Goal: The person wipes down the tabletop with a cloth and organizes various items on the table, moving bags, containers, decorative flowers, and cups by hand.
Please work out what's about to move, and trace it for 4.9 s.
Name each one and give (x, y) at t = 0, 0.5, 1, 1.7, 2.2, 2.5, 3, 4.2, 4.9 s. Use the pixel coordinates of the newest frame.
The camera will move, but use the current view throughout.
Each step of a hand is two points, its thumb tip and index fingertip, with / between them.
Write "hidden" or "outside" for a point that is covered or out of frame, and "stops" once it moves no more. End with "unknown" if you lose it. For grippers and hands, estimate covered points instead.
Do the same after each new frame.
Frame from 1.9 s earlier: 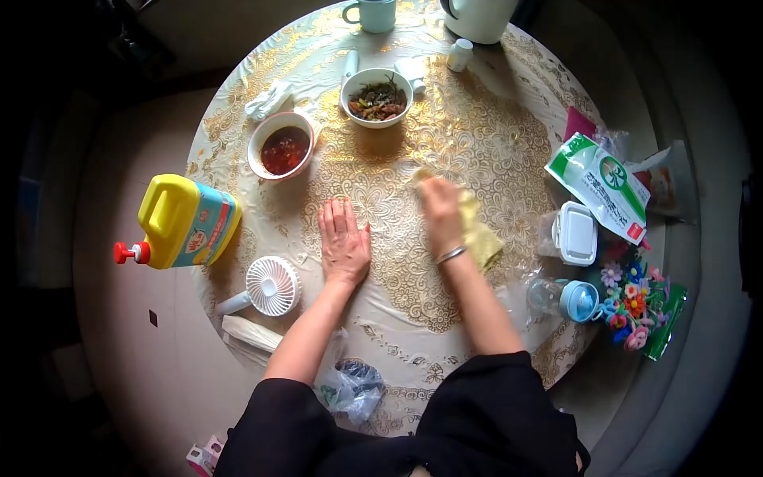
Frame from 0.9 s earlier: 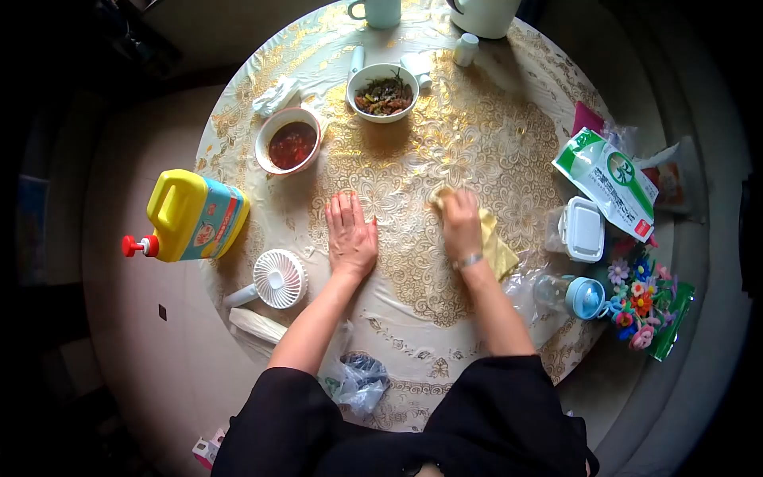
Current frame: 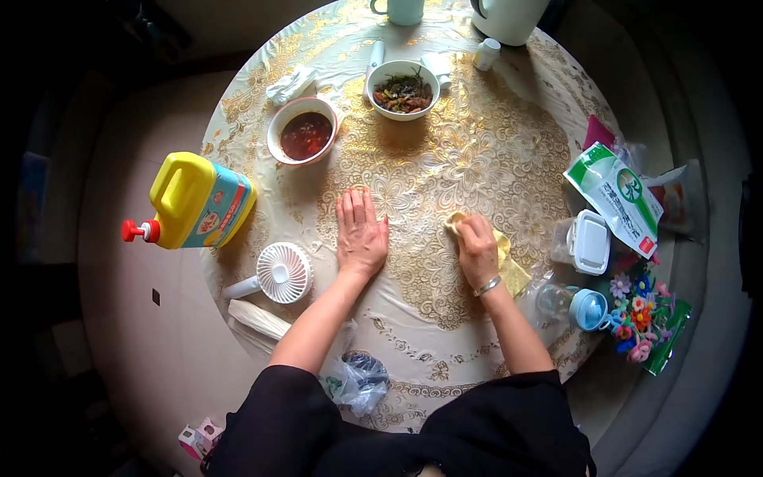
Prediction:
yellow cloth: (503, 262) (490, 250) (502, 246) (496, 252) (494, 252) (480, 270) (480, 273) (487, 250) (496, 250)
right hand: (460, 233)/(457, 226) (445, 217)/(442, 214) (462, 206)/(458, 206) (458, 207)/(458, 208) (451, 215)/(449, 213) (460, 204)/(460, 207) (460, 203)/(459, 205) (441, 212)/(442, 211) (455, 217)/(456, 217)

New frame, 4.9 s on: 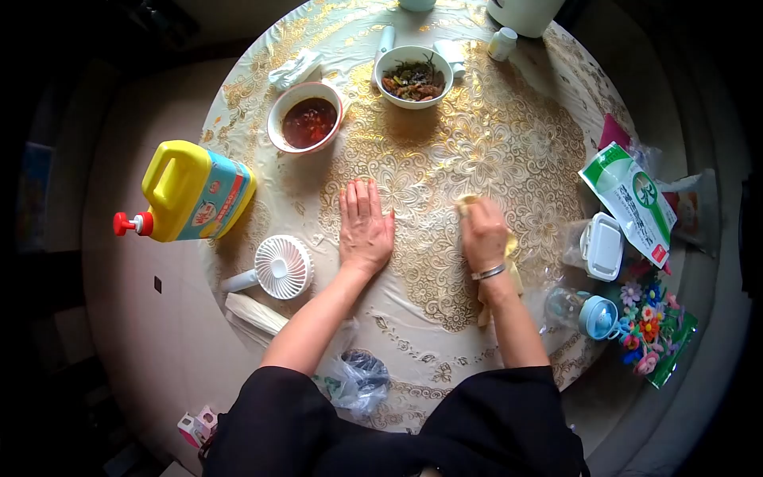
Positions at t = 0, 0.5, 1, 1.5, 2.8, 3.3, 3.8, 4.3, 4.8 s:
yellow cloth: (508, 250) (508, 253) (512, 232) (488, 232) (483, 220) (481, 252) (517, 214) (551, 180) (510, 174)
right hand: (466, 214)/(467, 214) (471, 209)/(471, 209) (538, 199)/(537, 186) (529, 215)/(534, 198) (437, 215)/(463, 200) (449, 250)/(443, 243) (482, 206)/(486, 201) (533, 141)/(543, 139) (474, 163)/(471, 145)

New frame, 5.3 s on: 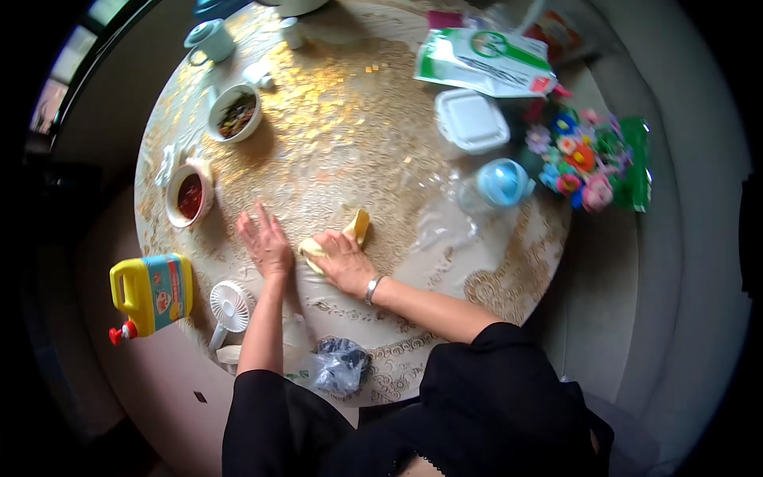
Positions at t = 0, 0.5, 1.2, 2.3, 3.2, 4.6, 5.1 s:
yellow cloth: (337, 241) (555, 237) (501, 270) (491, 331) (444, 342) (484, 309) (484, 309)
clear bottle with blue lid: (494, 188) (494, 188) (494, 188) (494, 188) (494, 188) (339, 140) (346, 130)
left hand: (273, 221)/(255, 204) (275, 221)/(257, 204) (279, 221)/(256, 204) (277, 220)/(256, 204) (277, 218)/(257, 197) (366, 149)/(295, 129) (411, 148)/(332, 141)
right hand: (324, 271)/(307, 252) (550, 258)/(557, 237) (508, 289)/(511, 272) (473, 341)/(471, 328) (438, 362)/(424, 354) (522, 250)/(524, 233) (517, 250)/(523, 228)

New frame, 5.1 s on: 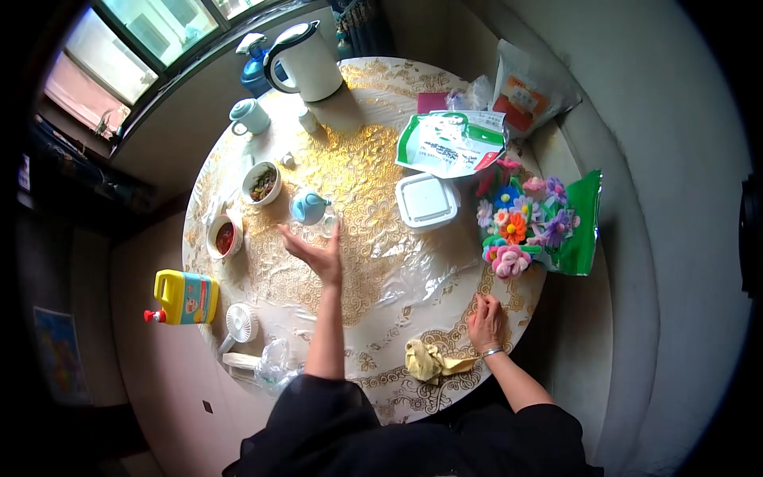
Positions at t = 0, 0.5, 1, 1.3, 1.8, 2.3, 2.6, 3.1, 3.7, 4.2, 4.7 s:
white and green flat pouch: (452, 142) (416, 111) (343, 128) (345, 138) stops
clear container with white lid: (427, 200) (427, 200) (427, 200) (427, 200) (348, 269) (293, 287) stops
flat clear plastic bag: (423, 265) (423, 265) (423, 265) (423, 265) (423, 265) (423, 265) (421, 247) (456, 222) (447, 251) hidden hidden
mug of colorful craft flowers: (522, 222) (522, 222) (522, 222) (522, 222) (522, 222) (522, 222) (522, 222) (519, 223) (499, 216) (363, 177) (350, 176)
left hand: (356, 227)/(294, 223) (367, 102)/(372, 95) (336, 134)/(293, 145) (436, 246)/(449, 172) (356, 305)/(343, 240) (413, 309)/(394, 250) (412, 259)/(408, 256) (492, 259)/(479, 215) (483, 246)/(474, 224) (385, 204)/(370, 193) (382, 198)/(361, 188)

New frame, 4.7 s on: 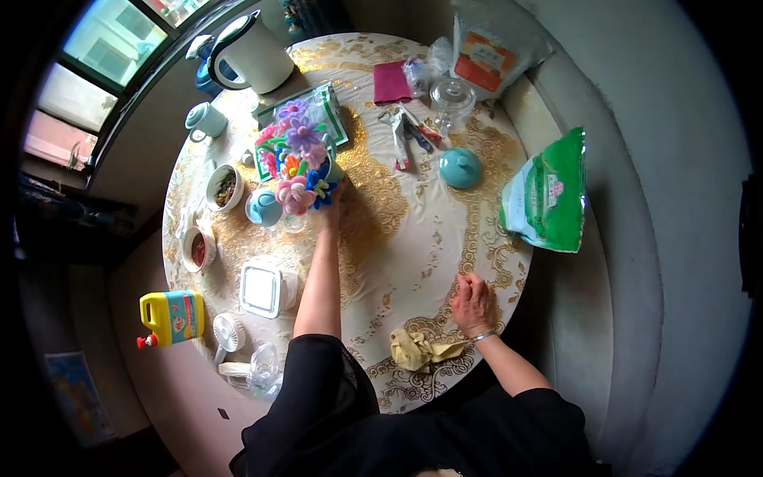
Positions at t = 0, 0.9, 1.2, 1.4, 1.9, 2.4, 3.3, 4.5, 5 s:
yellow cloth: (417, 349) (417, 349) (417, 349) (417, 349) (417, 349) (417, 349) (417, 349) (450, 343) (443, 338)
green stand-up pouch: (548, 196) (449, 193) (388, 218) (374, 263) (346, 330) (339, 349) (293, 348) (316, 371) (305, 371)
white and orange pouch: (491, 54) (491, 54) (491, 54) (491, 54) (487, 50) (512, 61) (284, 294) (285, 311) (285, 311)
left hand: (344, 182)/(321, 175) (448, 226)/(441, 210) (378, 250)/(368, 232) (364, 283)/(351, 255) (327, 327)/(335, 321) (326, 340)/(338, 335) (285, 337)/(277, 327) (332, 375)/(306, 358) (424, 274)/(406, 251)
right hand: (460, 296)/(460, 276) (460, 296)/(462, 275) (462, 296)/(466, 277) (498, 219)/(504, 205) (521, 32)/(521, 21) (538, 28)/(537, 34) (359, 355)/(341, 310) (446, 356)/(429, 348) (428, 363)/(419, 349)

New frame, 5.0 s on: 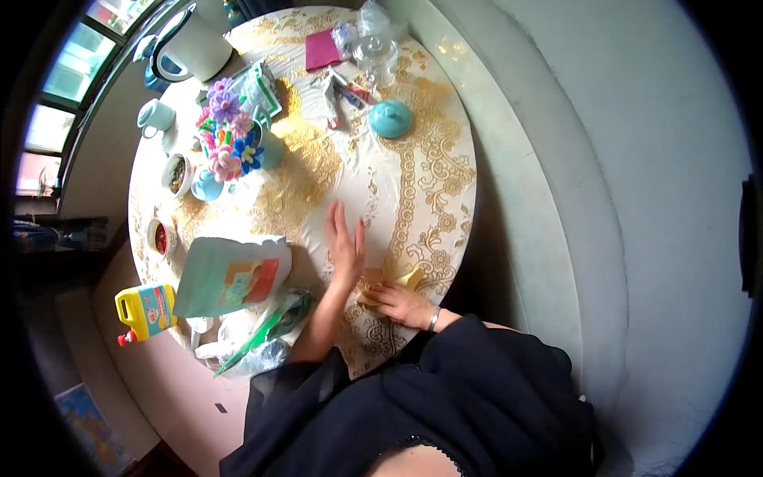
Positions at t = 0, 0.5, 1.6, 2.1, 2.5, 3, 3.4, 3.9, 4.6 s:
yellow cloth: (393, 289) (456, 151) (426, 94) (426, 94) (426, 94) (425, 84) (423, 86) (424, 85) hidden
bunch of small tubes: (340, 94) (340, 94) (324, 92) (322, 92) (303, 156) stops
teal ceramic lid: (390, 118) (390, 118) (390, 118) (390, 118) (390, 118) (390, 118) (396, 112) (347, 190) (330, 191)
clear glass jar: (376, 56) (376, 56) (376, 56) (376, 56) (376, 56) (376, 56) (376, 56) (376, 56) (360, 65)
left hand: (360, 224)/(339, 204) (353, 179)/(324, 163) (352, 178)/(322, 164) (352, 179)/(322, 164) (354, 186)/(328, 168) (340, 185)/(317, 173) (413, 133)/(401, 100) (374, 191)/(342, 164) (354, 75)/(359, 88)
right hand: (379, 315)/(369, 302) (429, 149)/(446, 124) (320, 109)/(334, 73) (321, 98)/(330, 88) (297, 178)/(299, 153) (422, 105)/(429, 82) (414, 104)/(419, 80) (414, 104)/(418, 79) unknown

